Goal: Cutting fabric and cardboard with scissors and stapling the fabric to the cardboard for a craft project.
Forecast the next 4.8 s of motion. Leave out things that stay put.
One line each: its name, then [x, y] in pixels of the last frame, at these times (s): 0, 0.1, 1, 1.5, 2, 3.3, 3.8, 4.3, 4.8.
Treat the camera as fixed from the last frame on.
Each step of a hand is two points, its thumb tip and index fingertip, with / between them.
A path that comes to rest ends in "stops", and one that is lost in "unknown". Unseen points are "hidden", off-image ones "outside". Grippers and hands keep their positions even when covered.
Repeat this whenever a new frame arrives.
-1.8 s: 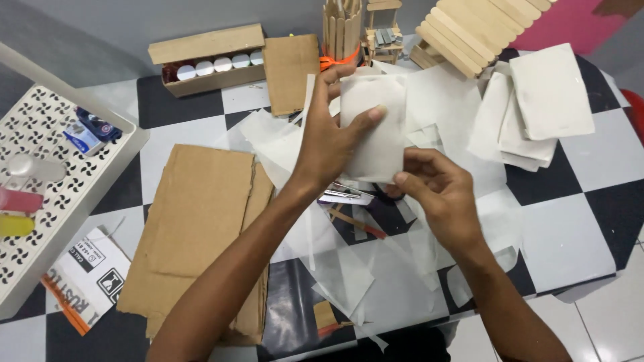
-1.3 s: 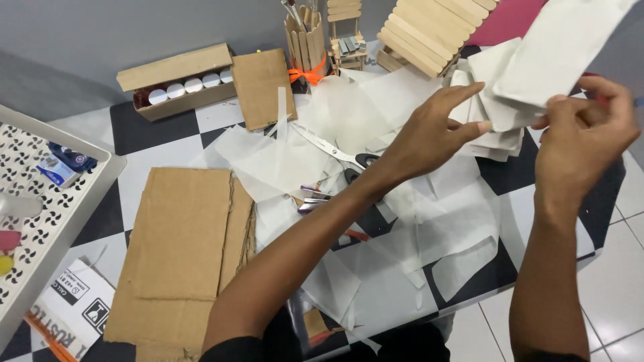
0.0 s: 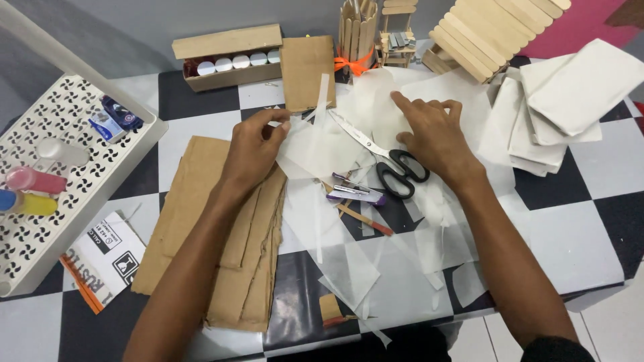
large L-shaped white fabric sheet: [473, 121] [473, 121] [473, 121] [438, 91] [359, 150] [203, 132] [133, 148] [200, 118] [179, 110]
brown cardboard rectangle: [204, 199] [204, 199] [204, 199] [204, 199] [204, 199] [204, 199] [204, 199] [204, 199] [277, 150]
long brown cardboard sheet: [233, 282] [233, 282] [233, 282] [233, 282] [233, 282] [233, 282] [233, 282] [233, 282] [236, 242]
left hand: [284, 124]/[289, 113] [281, 118]/[286, 107] [316, 174]/[315, 168] [316, 168]/[310, 142] [314, 159]/[334, 130] [162, 73]/[177, 59] [102, 63]/[122, 60] [152, 69]/[162, 47] [111, 54]/[131, 44]
right hand: [407, 138]/[394, 99] [409, 132]/[392, 95] [408, 113]/[398, 68] [463, 71]/[464, 57] [375, 118]/[376, 111] [345, 170]/[342, 165] [248, 179]/[252, 150] [253, 181]/[241, 169] [279, 159]/[258, 134]

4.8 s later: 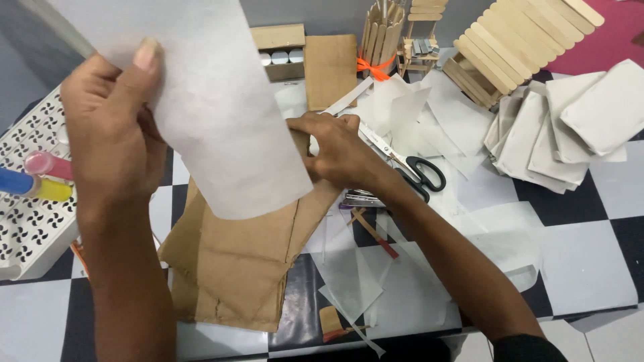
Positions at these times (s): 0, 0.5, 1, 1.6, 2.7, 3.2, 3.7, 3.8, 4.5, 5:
large L-shaped white fabric sheet: [216, 106] [235, 134] [278, 202] [281, 200] [290, 196] [291, 196] [290, 192] [290, 192] [282, 186] [278, 195]
brown cardboard rectangle: [300, 151] [390, 58] [355, 132] [345, 132] [361, 123] [362, 122] [352, 114] [352, 112] [337, 86] [354, 88]
black-handled scissors: [402, 164] [402, 164] [402, 164] [402, 164] [402, 164] [402, 164] [409, 169] [407, 170] [468, 199] [383, 232]
long brown cardboard sheet: [257, 241] [271, 249] stops
left hand: [152, 47]/[170, 38] [211, 84]/[226, 74] [292, 122]/[307, 120] [307, 128]/[310, 107] [319, 119]/[314, 114] [319, 117]/[314, 110] [308, 110]/[302, 105] [306, 109]/[300, 104] [275, 94]/[270, 90] [280, 94]/[276, 84]
right hand: [298, 160]/[279, 134] [451, 77]/[476, 54] [412, 142]/[424, 125] [386, 152]/[398, 135] [400, 145]/[414, 129] [403, 143]/[416, 128] [418, 178]/[419, 166] [414, 189]/[417, 167] [457, 251]/[452, 198] [377, 269]/[373, 223]

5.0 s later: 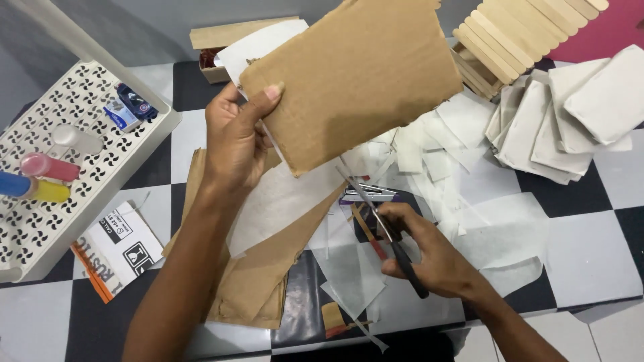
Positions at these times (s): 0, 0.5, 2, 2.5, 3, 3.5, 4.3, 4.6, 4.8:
large L-shaped white fabric sheet: [277, 191] [284, 195] [296, 199] [297, 196] [298, 197] [299, 197] [303, 213] stops
brown cardboard rectangle: [352, 80] [373, 93] [375, 99] [380, 97] [384, 96] [384, 97] [414, 76] [391, 76] [384, 78]
black-handled scissors: [384, 227] [379, 214] [383, 217] [383, 216] [383, 213] [384, 214] [403, 191] [387, 192] [387, 193]
left hand: [277, 88]/[272, 78] [299, 101]/[290, 92] [304, 108]/[297, 86] [303, 102]/[298, 90] [300, 96]/[302, 93] [282, 90]/[294, 92] [264, 77]/[237, 56] [351, 133]/[335, 108] [348, 136]/[330, 111]
right hand: [379, 265]/[373, 218] [369, 246]/[368, 208] [374, 250]/[369, 211] [375, 250]/[371, 210] [373, 248]/[371, 210] [376, 248]/[374, 207] [392, 226]/[390, 192] [381, 229]/[378, 195] [379, 230]/[378, 198]

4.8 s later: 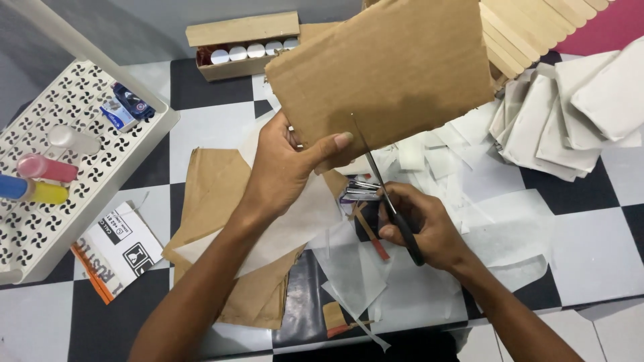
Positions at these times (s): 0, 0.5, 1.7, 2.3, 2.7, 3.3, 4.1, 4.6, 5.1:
brown cardboard rectangle: [382, 75] [387, 77] [376, 81] [381, 86] [382, 89] [387, 96] [376, 110] [385, 118] [398, 128]
black-handled scissors: [386, 193] [387, 195] [387, 182] [387, 178] [382, 174] [384, 180] [383, 188] [383, 186] [386, 183]
left hand: [346, 136]/[327, 110] [348, 139]/[332, 113] [356, 142]/[339, 114] [358, 148]/[345, 123] [353, 140]/[344, 125] [338, 130]/[338, 133] [334, 117]/[338, 118] [349, 124]/[347, 136] [360, 131]/[355, 137]
right hand: [379, 231]/[377, 197] [380, 233]/[376, 199] [379, 224]/[380, 183] [375, 217]/[379, 189] [370, 217]/[368, 182] [372, 220]/[368, 179] [373, 228]/[372, 202] [367, 224]/[370, 205] [373, 227]/[374, 205]

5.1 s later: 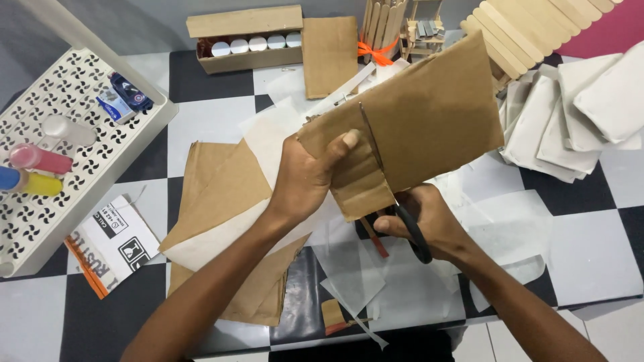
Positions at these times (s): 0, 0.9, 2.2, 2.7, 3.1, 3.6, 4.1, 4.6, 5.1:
brown cardboard rectangle: [413, 121] [413, 123] [423, 131] [440, 72] stops
small creased cardboard strip: hidden hidden hidden [349, 176] [345, 167] [342, 196] [383, 119] [335, 139] [303, 124]
black-handled scissors: [387, 181] [382, 170] [383, 170] [404, 165] [435, 142] [422, 140] [503, 98] [426, 141] [376, 177]
left hand: [366, 126]/[360, 133] [368, 134]/[363, 128] [356, 136]/[354, 131] [361, 145]/[358, 139] [374, 173]/[371, 162] [371, 182]/[352, 201] [276, 107]/[354, 98] [385, 124]/[372, 139] [345, 128]/[341, 115]
right hand: [374, 225]/[374, 202] [376, 225]/[371, 179] [397, 202]/[377, 219] [420, 169]/[388, 177] [443, 180]/[397, 141] [388, 182]/[396, 139] [443, 128]/[466, 98] [386, 181]/[401, 132] [355, 214]/[358, 173]

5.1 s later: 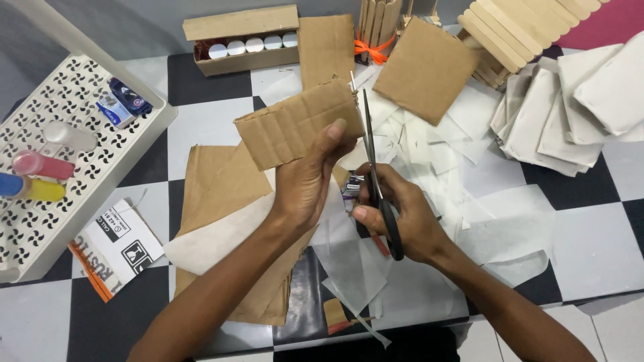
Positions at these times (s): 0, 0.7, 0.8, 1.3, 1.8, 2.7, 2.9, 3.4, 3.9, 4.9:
small creased cardboard strip: [299, 125] [294, 125] [293, 127] [294, 130] [302, 132] [310, 144] [315, 146] [327, 139] [359, 149] [388, 178]
black-handled scissors: [374, 176] [374, 173] [373, 173] [374, 175] [376, 176] [373, 173] [376, 170] [422, 131] [429, 157] [434, 200]
left hand: [341, 128]/[337, 115] [343, 127]/[338, 115] [344, 126]/[339, 115] [342, 130]/[335, 111] [354, 130]/[347, 111] [360, 164]/[354, 150] [360, 157]/[353, 145] [374, 157]/[360, 128] [376, 171]/[386, 156] [398, 189]/[411, 180]
right hand: [354, 214]/[357, 172] [354, 216]/[357, 173] [355, 216]/[356, 173] [354, 224]/[352, 173] [355, 223]/[349, 176] [357, 209]/[357, 193] [357, 204]/[354, 181] [401, 162]/[423, 142] [438, 196]/[440, 150] [410, 159]/[409, 159]

